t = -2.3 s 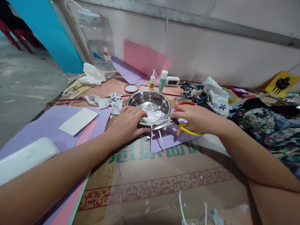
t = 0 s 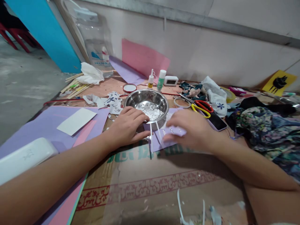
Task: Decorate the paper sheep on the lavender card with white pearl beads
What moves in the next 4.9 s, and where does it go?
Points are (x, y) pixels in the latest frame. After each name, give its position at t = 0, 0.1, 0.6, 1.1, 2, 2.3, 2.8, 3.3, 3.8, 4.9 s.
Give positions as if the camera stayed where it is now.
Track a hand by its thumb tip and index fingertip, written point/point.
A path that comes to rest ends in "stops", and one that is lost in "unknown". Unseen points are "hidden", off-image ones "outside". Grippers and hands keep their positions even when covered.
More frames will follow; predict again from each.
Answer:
steel bowl of white scraps: (146, 106) (146, 106) (146, 107) (145, 106) (119, 93) stops
strip of white pearl beads: hidden hidden (144, 137) (144, 137) (144, 137) (144, 137) (146, 137) (145, 148) (152, 146) (153, 146)
thin white tape strip: (151, 135) (151, 135) (152, 135) (159, 132) hidden hidden (189, 134) (160, 138) (159, 141) (156, 143)
left hand: (151, 132)/(148, 122) (151, 131)/(148, 122) (149, 127)/(147, 122) (141, 121)/(146, 123) (131, 117)/(135, 109) (133, 131)/(137, 128) (142, 125)/(149, 122) (150, 132)/(153, 128) (152, 137)/(154, 130) (153, 131)/(150, 134)
right hand: (164, 131)/(168, 126) (154, 157)/(159, 147) (157, 150)/(156, 149) (169, 141)/(164, 143) (176, 121)/(175, 126) (188, 112)/(186, 118) (182, 133)/(180, 135) (166, 151)/(165, 151) (163, 156)/(164, 156) (161, 161)/(161, 156)

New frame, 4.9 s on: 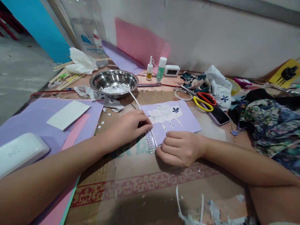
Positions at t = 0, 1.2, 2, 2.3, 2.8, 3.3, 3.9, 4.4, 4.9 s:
strip of white pearl beads: (150, 141) (151, 142) (150, 142) (150, 140) (150, 141) (151, 141) (150, 142) (154, 126) (154, 125)
thin white tape strip: (154, 139) (155, 144) (153, 142) (153, 140) (155, 147) (157, 147) (155, 146) (156, 126) hidden
left hand: (151, 126)/(148, 128) (151, 127)/(149, 128) (151, 121)/(153, 120) (146, 122)/(149, 121) (150, 129)/(148, 128) (152, 132)/(147, 124) (151, 129)/(148, 129) (151, 119)/(150, 115) (151, 116)/(146, 117)
right hand: (159, 157)/(160, 152) (157, 157)/(159, 151) (157, 163)/(158, 155) (156, 158)/(156, 152) (158, 150)/(154, 149) (157, 139)/(155, 142) (158, 137)/(155, 138) (197, 93)/(190, 89) (197, 100)/(195, 90)

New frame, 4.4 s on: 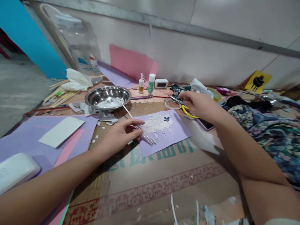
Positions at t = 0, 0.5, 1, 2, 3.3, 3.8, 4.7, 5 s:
red and yellow scissors: (185, 106) (184, 105) (188, 94) (166, 135) (165, 138) stops
strip of white pearl beads: (147, 137) (146, 135) (149, 125) (147, 146) (136, 144) stops
left hand: (144, 130)/(143, 127) (143, 128)/(140, 128) (144, 126)/(138, 125) (150, 138)/(149, 143) (142, 133)/(138, 134) (143, 134)/(139, 134) unknown
right hand: (183, 104)/(177, 100) (186, 109)/(184, 100) (182, 98)/(182, 89) (153, 145)/(154, 128) (154, 156)/(153, 140) (154, 156)/(154, 140) (158, 160)/(154, 139) (156, 158)/(155, 139)

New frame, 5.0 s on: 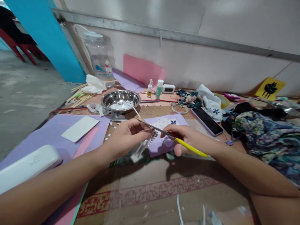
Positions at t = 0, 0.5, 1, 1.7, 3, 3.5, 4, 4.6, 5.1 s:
red and yellow scissors: (173, 138) (173, 138) (174, 138) (173, 138) (186, 104) (190, 108) (192, 111) stops
strip of white pearl beads: (147, 143) (147, 143) (147, 144) (147, 144) (151, 146) (143, 130) (142, 131) (156, 147) (153, 143)
left hand: (156, 132)/(150, 134) (155, 133)/(149, 134) (156, 133)/(150, 135) (155, 132)/(149, 134) (156, 138)/(157, 142) (146, 120)/(144, 130) (148, 122)/(143, 132) (156, 138)/(155, 130) (152, 132)/(152, 136)
right hand: (165, 156)/(162, 140) (165, 156)/(163, 139) (166, 158)/(162, 139) (167, 159)/(163, 138) (184, 108)/(182, 98) (183, 108)/(186, 114) (146, 149)/(165, 149) (160, 143)/(160, 140) (161, 133)/(161, 131)

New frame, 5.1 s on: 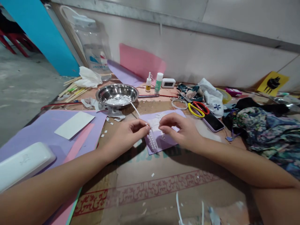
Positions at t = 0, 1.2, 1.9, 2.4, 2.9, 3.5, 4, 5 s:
red and yellow scissors: (193, 106) (193, 106) (193, 106) (193, 106) (193, 106) (193, 104) (186, 104) (177, 100)
thin white tape strip: hidden hidden hidden (160, 146) (189, 200) stops
smartphone in lavender case: (212, 121) (212, 121) (212, 121) (212, 121) (212, 121) (212, 121) (212, 121) (206, 113)
left hand: (150, 128)/(150, 132) (155, 134)/(155, 138) (154, 132)/(154, 136) (149, 125)/(147, 130) (147, 134)/(140, 137) (148, 132)/(142, 135) stops
right hand: (159, 129)/(160, 128) (158, 131)/(152, 132) (158, 131)/(155, 132) (169, 153)/(173, 155) (172, 171)/(177, 172) (194, 108)/(190, 108) (188, 106)/(186, 100) (198, 114)/(204, 102)

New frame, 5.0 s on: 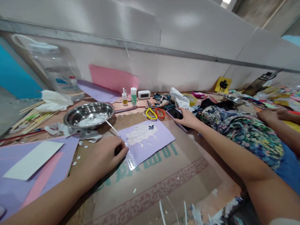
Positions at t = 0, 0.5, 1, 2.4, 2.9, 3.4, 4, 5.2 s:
right hand: (174, 120)/(177, 109) (186, 117)/(183, 119) (179, 120)/(181, 109) (176, 99)/(171, 101) unknown

